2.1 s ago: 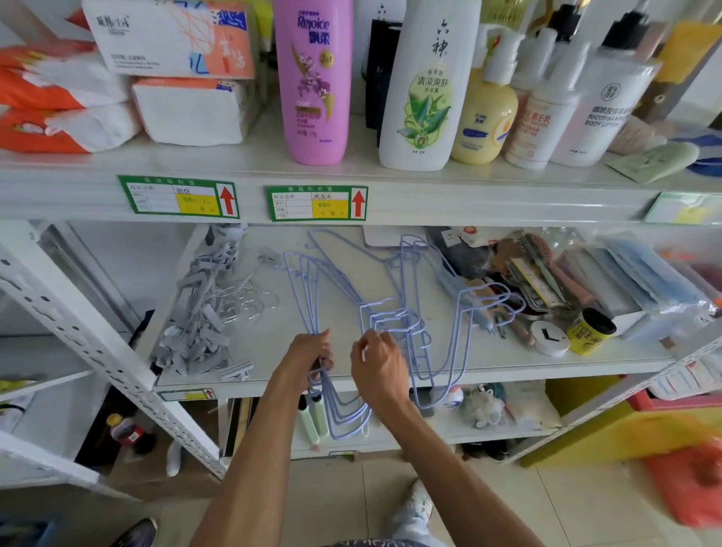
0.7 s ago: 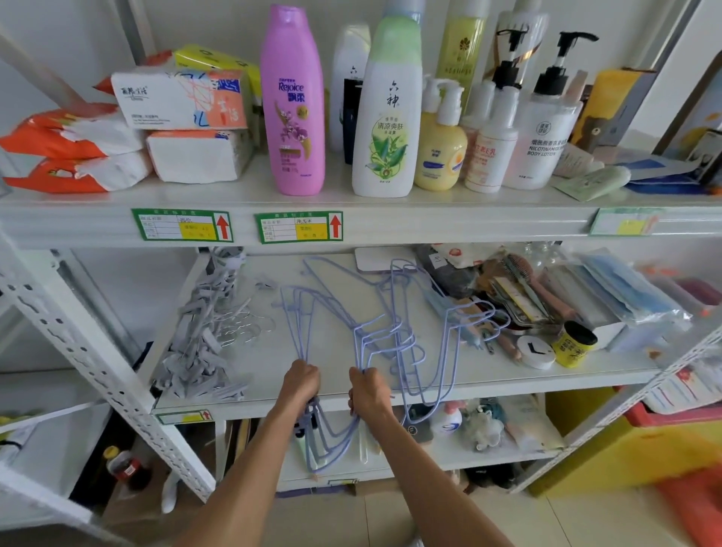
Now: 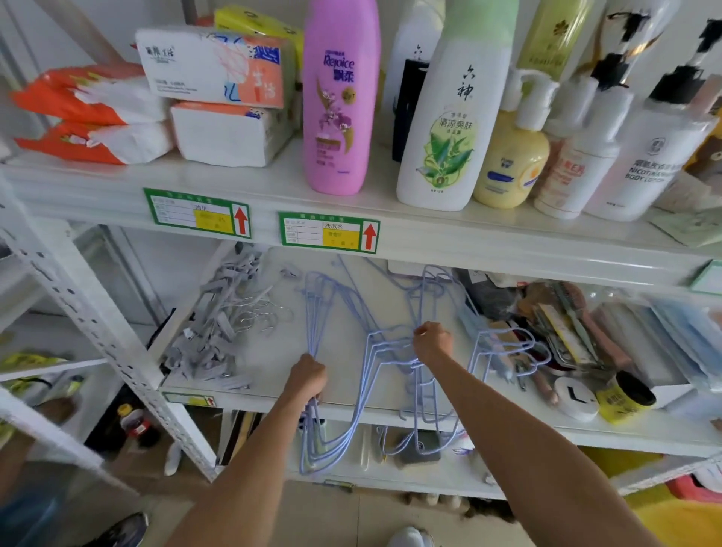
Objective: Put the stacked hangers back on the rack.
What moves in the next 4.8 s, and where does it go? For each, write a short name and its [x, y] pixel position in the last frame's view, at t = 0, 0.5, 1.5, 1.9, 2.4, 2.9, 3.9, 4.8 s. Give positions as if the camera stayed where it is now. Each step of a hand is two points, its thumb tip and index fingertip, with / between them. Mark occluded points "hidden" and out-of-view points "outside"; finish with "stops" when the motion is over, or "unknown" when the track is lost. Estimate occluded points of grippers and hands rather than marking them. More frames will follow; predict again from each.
stack of blue wire hangers: [342, 370] [335, 371] [337, 371] [350, 367] [347, 361] [348, 360] [343, 357] [343, 355]
blue wire hanger: [386, 291] [374, 290] [374, 292] [388, 285] [380, 274] [396, 266] [397, 296] [392, 289]
left hand: [312, 371]/[315, 372] [302, 366]/[308, 371] [304, 365]/[311, 367] [320, 361]/[328, 368] [320, 355]/[325, 362] [325, 364]/[324, 361] [317, 353]/[319, 353] [319, 354]/[322, 355]
right hand: [423, 340]/[413, 336] [414, 325]/[417, 319] [404, 308]/[412, 305] [426, 302]/[432, 301] [410, 290]/[409, 279] [433, 266]/[426, 275] [449, 315]/[437, 314] [415, 319]/[407, 312]

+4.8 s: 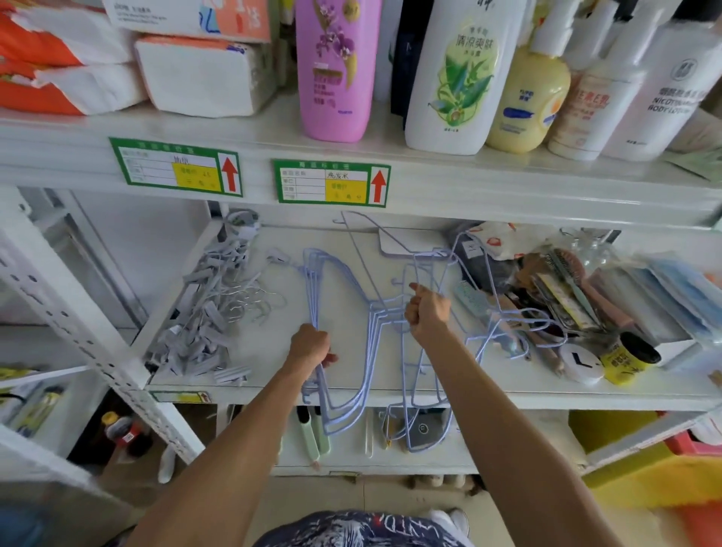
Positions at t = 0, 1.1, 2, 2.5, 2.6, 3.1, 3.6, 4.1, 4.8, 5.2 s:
stack of blue wire hangers: [344, 338] [346, 338] [351, 335] [352, 333] [351, 332] [345, 338] [339, 344] [346, 340] [320, 332] [316, 329]
blue wire hanger: [395, 262] [339, 288] [339, 328] [337, 330] [336, 329] hidden hidden hidden hidden hidden
blue wire hanger: hidden hidden [423, 303] [426, 302] [423, 303] [350, 329] hidden hidden hidden hidden
left hand: [319, 338]/[322, 339] [321, 341]/[326, 351] [324, 331]/[327, 340] [316, 331]/[325, 338] [315, 331]/[324, 336] [317, 345]/[323, 336] [322, 342]/[323, 342] [324, 344]/[312, 332] [298, 337]/[285, 325] [291, 332]/[276, 317]
right hand: [418, 296]/[409, 289] [393, 287]/[380, 290] [424, 300]/[437, 298] [460, 283]/[458, 290] [458, 282]/[453, 290] [382, 311]/[378, 314] [364, 324]/[374, 321] [377, 353]/[374, 350] [347, 330]/[348, 329] [368, 317]/[371, 325]

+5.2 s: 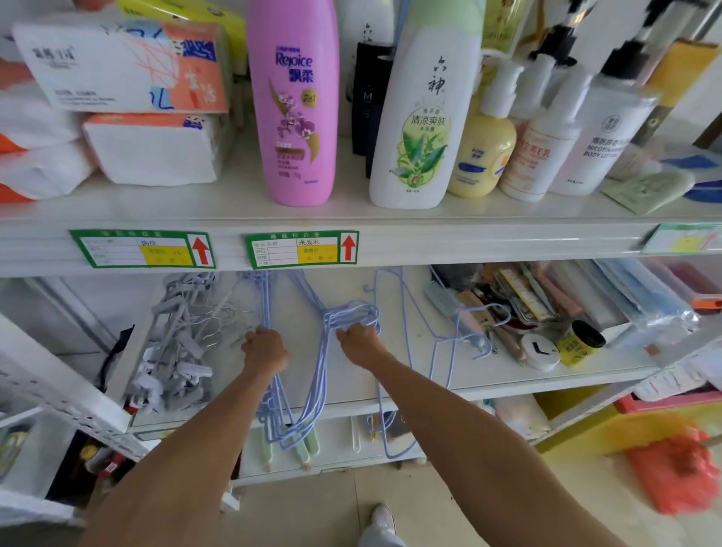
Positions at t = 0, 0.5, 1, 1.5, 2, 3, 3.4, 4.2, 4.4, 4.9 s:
stack of blue wire hangers: [299, 350] [304, 343] [308, 350] [308, 347] [301, 344] [304, 344] [298, 343] [366, 324] [392, 313] [402, 318]
blue wire hanger: [406, 359] [417, 352] [456, 331] [336, 337] hidden hidden hidden hidden hidden hidden
blue wire hanger: [429, 333] [429, 333] [429, 333] [429, 333] [436, 322] [307, 340] hidden hidden hidden hidden
left hand: [273, 351]/[256, 337] [314, 358]/[288, 334] [420, 363]/[412, 379] [292, 357]/[296, 381] [280, 366]/[270, 374] [276, 361]/[278, 367] [280, 363]/[262, 364] [351, 339]/[331, 355] [324, 298]/[284, 287] [340, 308]/[343, 300]
right hand: [347, 330]/[351, 337] [442, 350]/[444, 340] [480, 302]/[472, 306] [384, 317]/[381, 332] [461, 357]/[458, 362] [330, 361]/[322, 369] [323, 351]/[337, 359] [399, 331]/[399, 336] [434, 316]/[442, 323] [458, 328]/[468, 322]

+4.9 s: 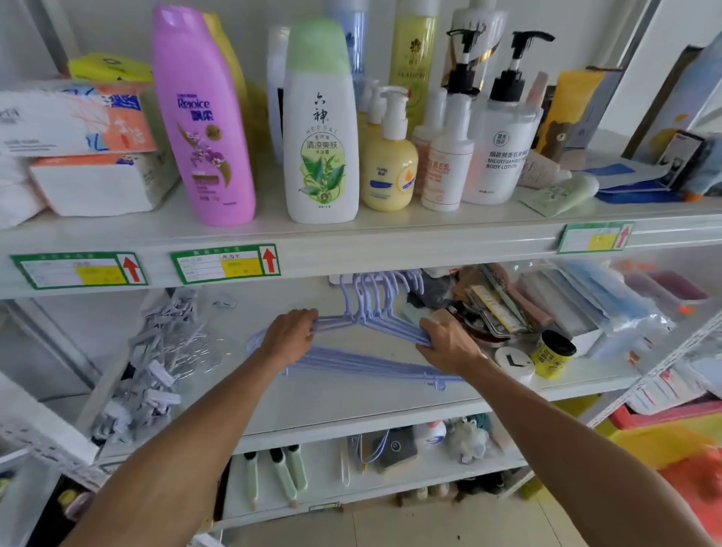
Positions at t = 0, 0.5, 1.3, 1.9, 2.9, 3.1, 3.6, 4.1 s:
stack of blue wire hangers: [367, 338] [368, 344] [323, 362] [300, 350] [274, 355] stops
pile of grey clip hangers: [158, 367] [158, 367] [158, 367] [158, 367] [158, 367] [145, 366] [163, 365] [182, 361]
left hand: [307, 331]/[310, 324] [307, 330]/[298, 329] [329, 384]/[318, 391] [276, 370]/[272, 360] [260, 369]/[248, 372] [205, 328]/[187, 337] [180, 358]/[160, 376] [197, 370]/[177, 377]
right hand: [422, 345]/[430, 338] [425, 342]/[433, 340] [354, 385]/[351, 394] [313, 386]/[312, 396] [289, 385]/[306, 378] [282, 376]/[304, 379] [288, 375]/[307, 377] [292, 395]/[294, 394]

